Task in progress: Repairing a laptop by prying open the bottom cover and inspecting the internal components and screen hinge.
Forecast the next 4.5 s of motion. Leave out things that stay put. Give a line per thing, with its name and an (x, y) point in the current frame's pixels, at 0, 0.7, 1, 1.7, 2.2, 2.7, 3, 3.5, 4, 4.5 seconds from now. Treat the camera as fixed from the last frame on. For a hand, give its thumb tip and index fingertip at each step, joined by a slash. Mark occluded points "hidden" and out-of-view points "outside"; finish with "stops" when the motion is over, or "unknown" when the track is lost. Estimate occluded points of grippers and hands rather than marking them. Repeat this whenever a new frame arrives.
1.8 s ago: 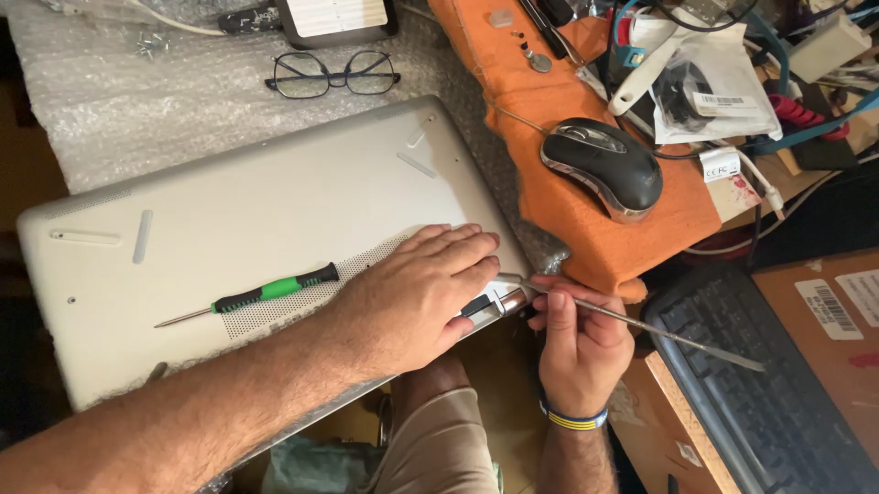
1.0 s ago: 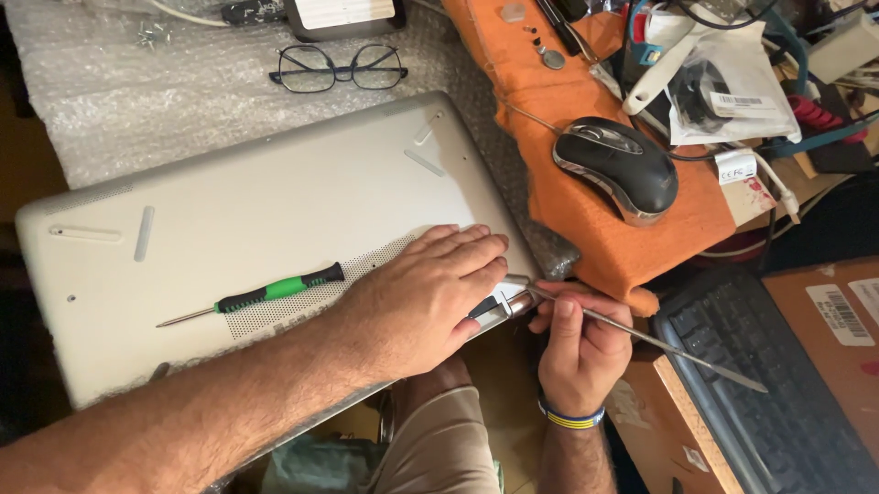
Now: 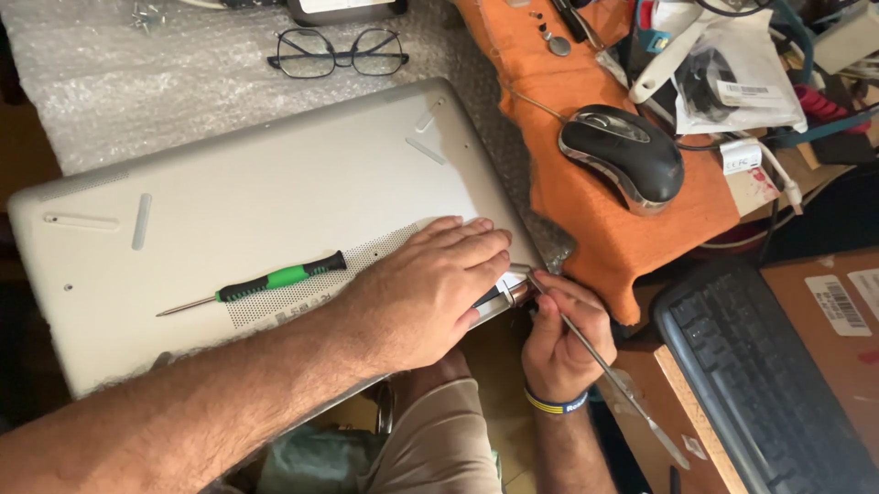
metal pry tool: (606, 368) (624, 358) (618, 359) (614, 350) (613, 359) (639, 345) (508, 379) (593, 390) (656, 323) (645, 329)
left hand: (478, 312)/(507, 264) (499, 298)/(509, 280) (501, 285)/(518, 282) (519, 275)/(527, 273) (527, 278)/(526, 270) (568, 304)/(571, 263) (489, 340)/(487, 347) (520, 331)/(512, 348) (488, 316)/(501, 247) (479, 309)/(501, 247)
right hand: (552, 299)/(554, 298) (555, 295)/(555, 295) (555, 297)/(559, 296) (560, 299)/(553, 295) (553, 293)/(551, 287) (547, 351)/(542, 346) (561, 459)/(522, 447) (542, 364)/(542, 350) (583, 284)/(582, 290) (569, 282)/(568, 279)

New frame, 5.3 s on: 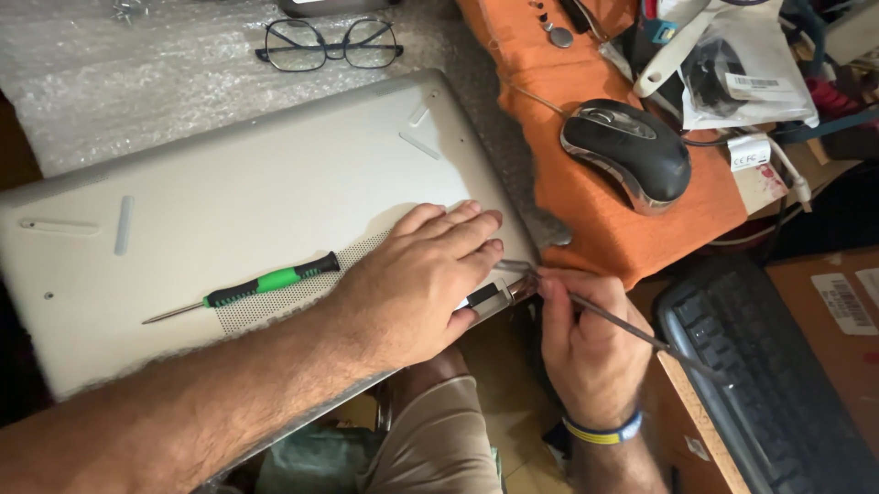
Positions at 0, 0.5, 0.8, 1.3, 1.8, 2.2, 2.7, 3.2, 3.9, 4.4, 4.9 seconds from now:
metal pry tool: (632, 329) (589, 374) (599, 364) (625, 344) (615, 352) (619, 353) (631, 385) (673, 419) (343, 195) (178, 84) (178, 84)
green and black screwdriver: (257, 285) (257, 285) (257, 285) (257, 285) (257, 285) (257, 285) (257, 285) (257, 285) (257, 285) (257, 285) (348, 236)
grey rubber foot strip: (511, 265) (511, 265) (511, 265) (505, 267) (499, 269) (493, 270) (431, 270) (423, 269) (409, 268) stops
left hand: (473, 315)/(499, 252) (475, 315)/(498, 254) (486, 315)/(498, 256) (508, 268)/(516, 283) (497, 263)/(525, 280) (506, 258)/(496, 264) (425, 224)/(433, 244) (439, 273)/(429, 253) (410, 411)/(387, 349) outside outside
right hand: (556, 280)/(560, 276) (550, 313)/(562, 315) (555, 314)/(568, 311) (577, 304)/(576, 306) (579, 323)/(583, 316) (585, 319)/(579, 312) (588, 345)/(591, 339) (596, 366)/(596, 365) (216, 83)/(217, 65) (189, 95)/(215, 76) (361, 262)/(350, 229)

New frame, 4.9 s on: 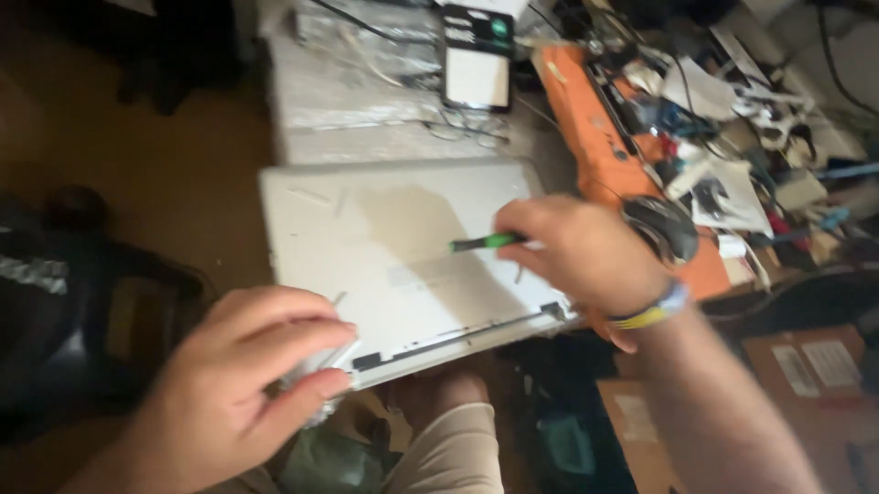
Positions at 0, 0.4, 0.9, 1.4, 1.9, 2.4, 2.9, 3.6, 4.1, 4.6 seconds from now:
green and black screwdriver: (488, 242) (631, 271) (629, 286) (626, 290) (627, 296) (614, 287) (626, 296) (621, 285) stops
left hand: (343, 374)/(347, 334) (551, 278)/(562, 269) (620, 294)/(619, 295) (614, 295)/(618, 299) (644, 309)/(611, 288) (634, 313)/(616, 293) (620, 314)/(618, 311) (623, 325)/(609, 289) (564, 278)/(561, 284) (579, 287)/(580, 291)
right hand: (500, 257)/(499, 235) (645, 276)/(641, 257) (649, 292)/(652, 276) (639, 298)/(662, 283) (632, 304)/(634, 290) (625, 301)/(634, 272) (632, 302)/(626, 281) (634, 291)/(624, 267) (648, 293)/(628, 268) (637, 287)/(631, 273)

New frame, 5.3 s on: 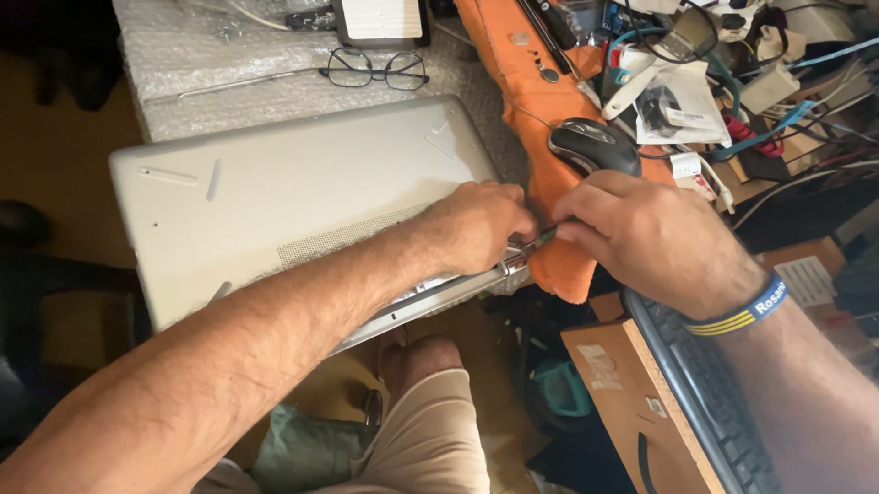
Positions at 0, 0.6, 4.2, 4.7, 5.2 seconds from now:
green and black screwdriver: (547, 233) (546, 229) (513, 301) (525, 313) (495, 271)
left hand: (499, 233)/(533, 245) (497, 234)/(521, 249) (227, 73)/(262, 43) (236, 66)/(272, 35) (247, 47)/(256, 34)
right hand: (562, 229)/(563, 217) (558, 225)/(560, 213) (564, 238)/(544, 146) (574, 318)/(564, 295) (546, 264)/(549, 263)

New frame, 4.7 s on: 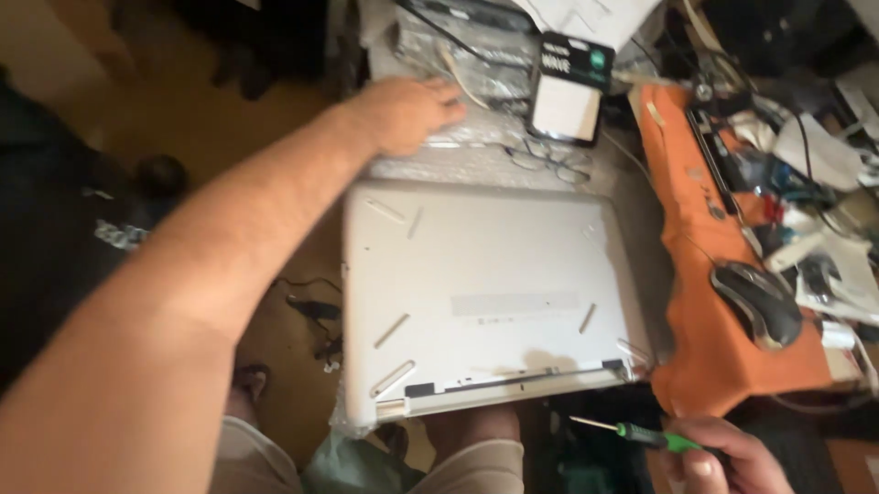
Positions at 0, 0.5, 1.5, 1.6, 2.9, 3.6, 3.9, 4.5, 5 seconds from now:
green and black screwdriver: (651, 438) (637, 389) (484, 173) (481, 172) (489, 174) stops
small clear bag of screws: hidden hidden hidden hidden (512, 318) (491, 333) (492, 337) (497, 324) (502, 315)
left hand: (433, 127)/(468, 109) (453, 117)/(459, 107) (439, 113)/(435, 111) (439, 109)/(437, 106) (511, 376)/(529, 271) (489, 399)/(499, 291) (493, 405)/(495, 296) (503, 401)/(496, 290) (505, 410)/(506, 286)
right hand: (697, 460)/(685, 429) (688, 399)/(687, 397) (511, 185)/(514, 172) (508, 179)/(511, 167) (522, 313)/(548, 302) (513, 363)/(529, 326) (506, 364)/(519, 351) (493, 369)/(498, 349) (490, 353)/(501, 344)

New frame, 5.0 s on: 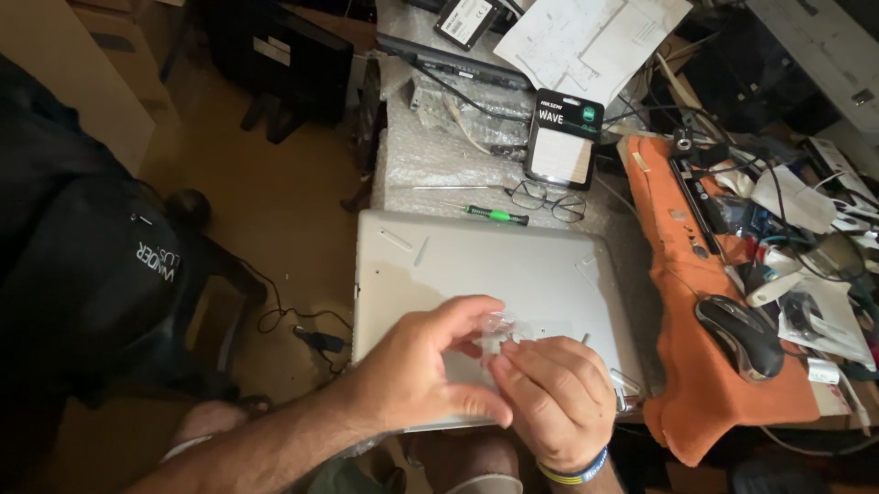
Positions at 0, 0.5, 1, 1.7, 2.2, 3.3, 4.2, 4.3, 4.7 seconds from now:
small clear bag of screws: (500, 336) (519, 356) (525, 353) (538, 339) (614, 159) hidden hidden hidden hidden
left hand: (501, 422)/(504, 311) (514, 363)/(498, 365) (522, 360)/(518, 350) (521, 359)/(506, 361) (437, 311)/(439, 287) (308, 395)/(318, 370) (372, 390)/(359, 334) (374, 381)/(364, 330) (382, 319)/(368, 306)
right hand: (489, 372)/(499, 362) (510, 368)/(533, 359) (526, 367)/(534, 358) (540, 351)/(542, 341) (603, 179)/(594, 178) (628, 264)/(632, 266) (568, 437)/(599, 385) (578, 438)/(606, 382) (650, 391)/(649, 370)

